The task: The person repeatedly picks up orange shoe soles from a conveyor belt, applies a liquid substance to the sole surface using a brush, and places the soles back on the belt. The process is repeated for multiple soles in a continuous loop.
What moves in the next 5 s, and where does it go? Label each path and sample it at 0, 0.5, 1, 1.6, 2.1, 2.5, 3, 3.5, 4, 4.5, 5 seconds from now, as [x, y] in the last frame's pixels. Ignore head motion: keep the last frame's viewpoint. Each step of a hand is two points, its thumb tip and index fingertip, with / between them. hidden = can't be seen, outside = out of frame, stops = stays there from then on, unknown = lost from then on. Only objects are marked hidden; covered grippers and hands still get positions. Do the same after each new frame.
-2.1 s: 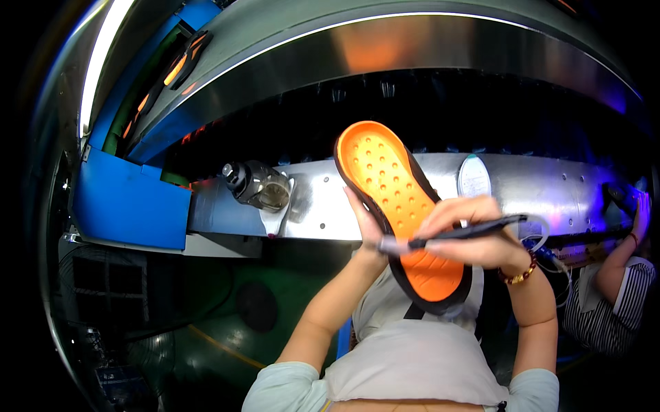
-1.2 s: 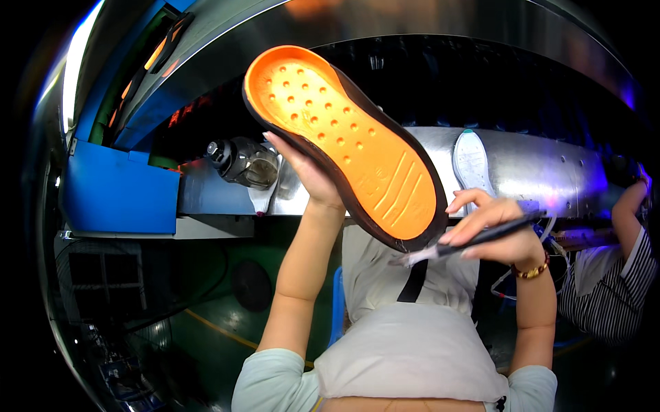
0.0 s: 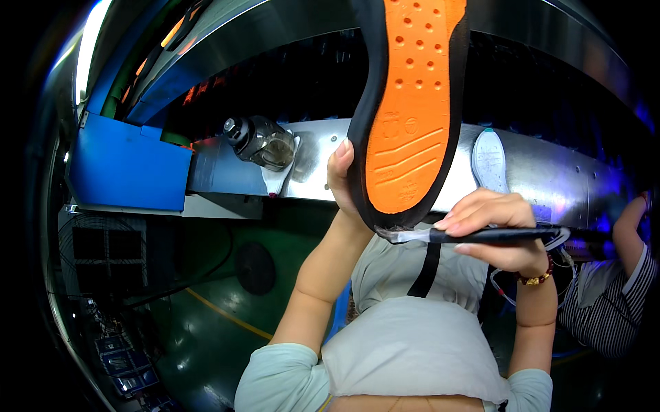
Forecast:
black-handled glue brush: [466, 235] [477, 250] [484, 242] [498, 233] [478, 157] [459, 239] [479, 181] [482, 235] [480, 209] [470, 241] [481, 240]
orange and black shoe sole: [410, 108] [432, 114] [452, 201] [431, 194] [431, 178] [404, 159] [418, 158] [375, 131] [383, 116] [460, 167] [444, 205]
left hand: [337, 145]/[378, 120] [358, 117]/[398, 104] [419, 175]/[431, 189] [371, 169]/[397, 175] [388, 142]/[440, 146] [355, 136]/[409, 129] [354, 132]/[416, 118] [304, 126]/[373, 86] [295, 121]/[357, 75] [412, 160]/[441, 169] [419, 166]/[430, 189]
right hand: [459, 246]/[453, 232] [459, 267]/[453, 253] [471, 255]/[464, 247] [487, 245]/[481, 234] [469, 159]/[468, 150] [447, 236]/[444, 229] [470, 193]/[464, 176] [466, 251]/[459, 236] [490, 222]/[487, 204] [463, 256]/[454, 244] [488, 250]/[477, 250]

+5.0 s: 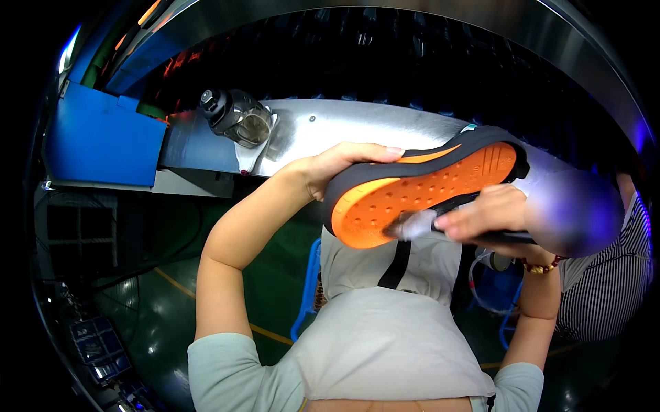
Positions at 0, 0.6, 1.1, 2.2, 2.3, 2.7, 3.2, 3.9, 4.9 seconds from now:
black-handled glue brush: [459, 228] [487, 203] [507, 203] [478, 170] [469, 165] [481, 185] [493, 175] [461, 134] [461, 194]
orange and black shoe sole: [423, 191] [403, 190] [390, 181] outside outside outside stops
orange and black shoe sole: hidden hidden hidden hidden hidden outside hidden [418, 172] [411, 162]
left hand: [400, 150]/[408, 175] [347, 158]/[366, 179] [311, 166]/[339, 175] [169, 9]/outside [156, 16]/outside outside outside [362, 128]/[423, 126] [333, 120]/[392, 110]
right hand: [466, 238]/[455, 237] [479, 215]/[477, 203] [495, 214]/[490, 206] [490, 177]/[485, 163] [479, 170]/[475, 158] [488, 187]/[485, 178] [491, 181]/[496, 168] [455, 133]/[454, 123] [447, 200]/[444, 186]

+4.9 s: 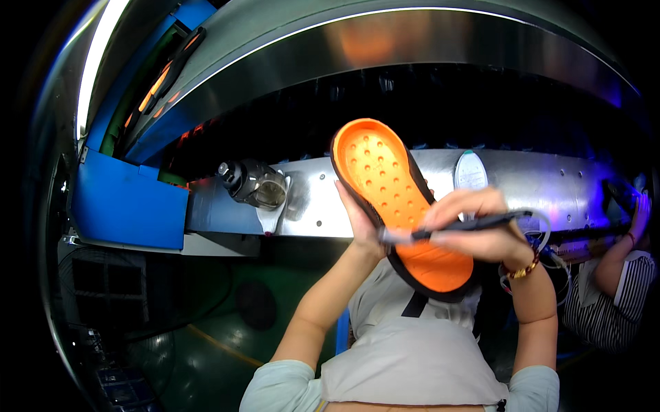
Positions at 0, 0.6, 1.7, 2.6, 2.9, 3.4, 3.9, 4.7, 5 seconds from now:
black-handled glue brush: [450, 229] [478, 240] [451, 252] [444, 247] [454, 250] [474, 245] [485, 271] [440, 270] [448, 184]
orange and black shoe sole: [402, 209] [371, 179] [373, 146] [430, 151] [445, 197] [427, 233] [396, 228] [381, 201] [412, 210]
left hand: [335, 182]/[386, 161] [286, 165]/[342, 128] [314, 196]/[351, 159] [332, 184]/[383, 163] [385, 180]/[418, 185] [385, 206]/[405, 219] [327, 189]/[367, 192] [332, 181]/[389, 167] [348, 182]/[414, 166]
right hand: [438, 236]/[432, 226] [462, 255]/[457, 243] [450, 268]/[451, 252] [443, 268]/[437, 255] [448, 271]/[440, 261] [468, 263]/[458, 256] [480, 281]/[473, 272] [427, 268]/[422, 260] [437, 202]/[431, 189]

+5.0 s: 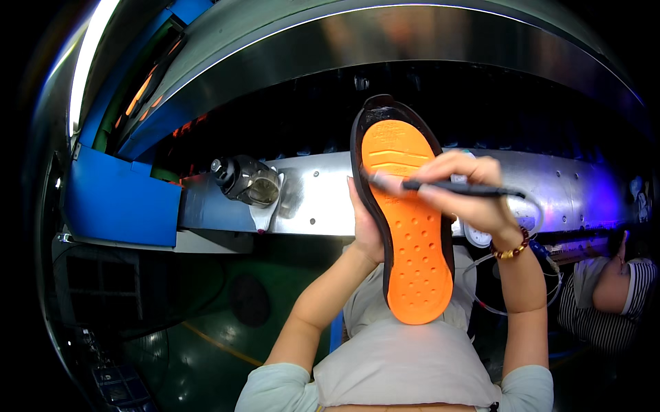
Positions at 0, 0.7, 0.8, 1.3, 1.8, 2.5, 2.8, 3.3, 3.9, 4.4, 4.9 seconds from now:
black-handled glue brush: [441, 186] [455, 260] [465, 235] [448, 223] [461, 270] [486, 246] [493, 238] [499, 238] [510, 194] [502, 206] [504, 204]
orange and black shoe sole: [404, 211] [339, 174] [338, 175] [367, 134] [427, 202] [412, 236] [408, 235] [401, 219] [285, 109] [176, 49] [176, 49]
orange and black shoe sole: hidden hidden hidden hidden hidden hidden hidden hidden outside outside [264, 10]
left hand: [340, 181]/[407, 166] [273, 176]/[340, 120] [270, 172]/[339, 117] [306, 188]/[365, 144] [383, 195]/[414, 200] [375, 220]/[389, 227] [344, 228]/[370, 231] [351, 225]/[380, 224] [228, 155]/[290, 131] outside [220, 39]/[204, 34]
right hand: [430, 204]/[424, 191] [445, 266]/[439, 254] [454, 249]/[450, 233] [456, 240]/[453, 223] [457, 282]/[446, 277] [478, 260]/[467, 252] [488, 255]/[479, 247] [491, 249]/[483, 237] [509, 205]/[507, 190] [503, 213]/[503, 198] [506, 209]/[507, 196]

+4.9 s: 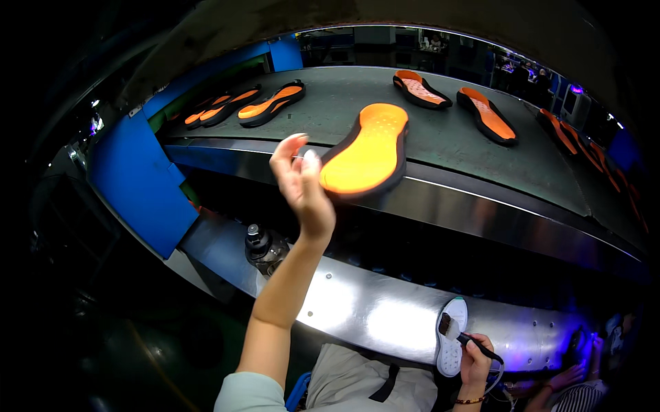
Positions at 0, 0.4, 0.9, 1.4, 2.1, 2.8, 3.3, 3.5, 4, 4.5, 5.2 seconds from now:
black-handled glue brush: [469, 341] [469, 353] [447, 301] [428, 374] [434, 375] [450, 362] [439, 354] [429, 368] [435, 370] [425, 390] [439, 385]
orange and black shoe sole: [366, 152] [351, 283] [409, 338] [387, 329] [390, 319] [379, 296] [418, 289] [411, 290] [419, 292] [427, 298] [419, 352]
left hand: [324, 151]/[312, 134] [303, 283]/[362, 268] [378, 303]/[419, 307] [354, 297]/[398, 299] [345, 289]/[392, 277] [320, 263]/[369, 245] [350, 297]/[405, 281] [344, 306]/[387, 290] [356, 296]/[393, 288] [363, 292]/[402, 291] [399, 325]/[411, 336]
right hand: [470, 345]/[474, 336] [471, 359]/[475, 346] [442, 302]/[442, 293] [419, 374]/[419, 367] [422, 372]/[422, 363] [435, 377]/[437, 365] [440, 369]/[445, 357] [424, 377]/[430, 367] [426, 378]/[431, 364] [417, 392]/[418, 381] [426, 390]/[422, 383]

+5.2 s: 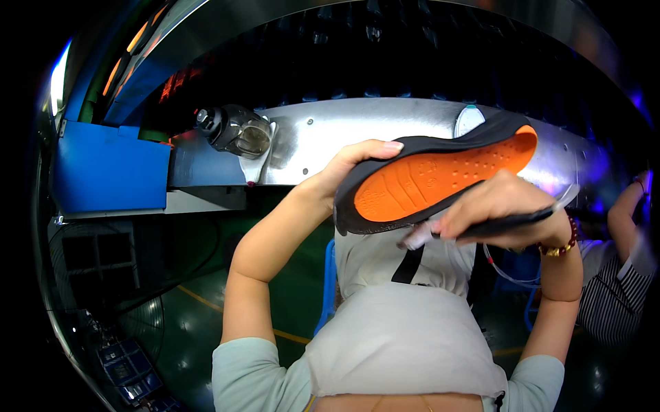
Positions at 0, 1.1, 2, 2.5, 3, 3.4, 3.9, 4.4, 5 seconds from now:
black-handled glue brush: [476, 228] [475, 179] [469, 123] [459, 214] [468, 231] [485, 219] [463, 241] [479, 229] [495, 222]
orange and black shoe sole: [435, 177] [392, 133] [420, 162] [383, 136] [350, 105] [363, 108] [418, 122] [437, 192] [405, 195]
left hand: [395, 142]/[421, 158] [354, 124]/[399, 111] [360, 139]/[422, 130] [318, 130]/[391, 108] [273, 113]/[364, 69] [271, 104]/[358, 64] [349, 135]/[395, 138] [422, 164]/[433, 186] [376, 158]/[393, 177]
right hand: [461, 237]/[452, 227] [467, 186]/[463, 168] [451, 143]/[447, 129] [451, 215]/[445, 199] [459, 248]/[455, 229] [479, 231]/[474, 212] [458, 246]/[450, 231] [481, 241]/[467, 237] [491, 235]/[483, 226]

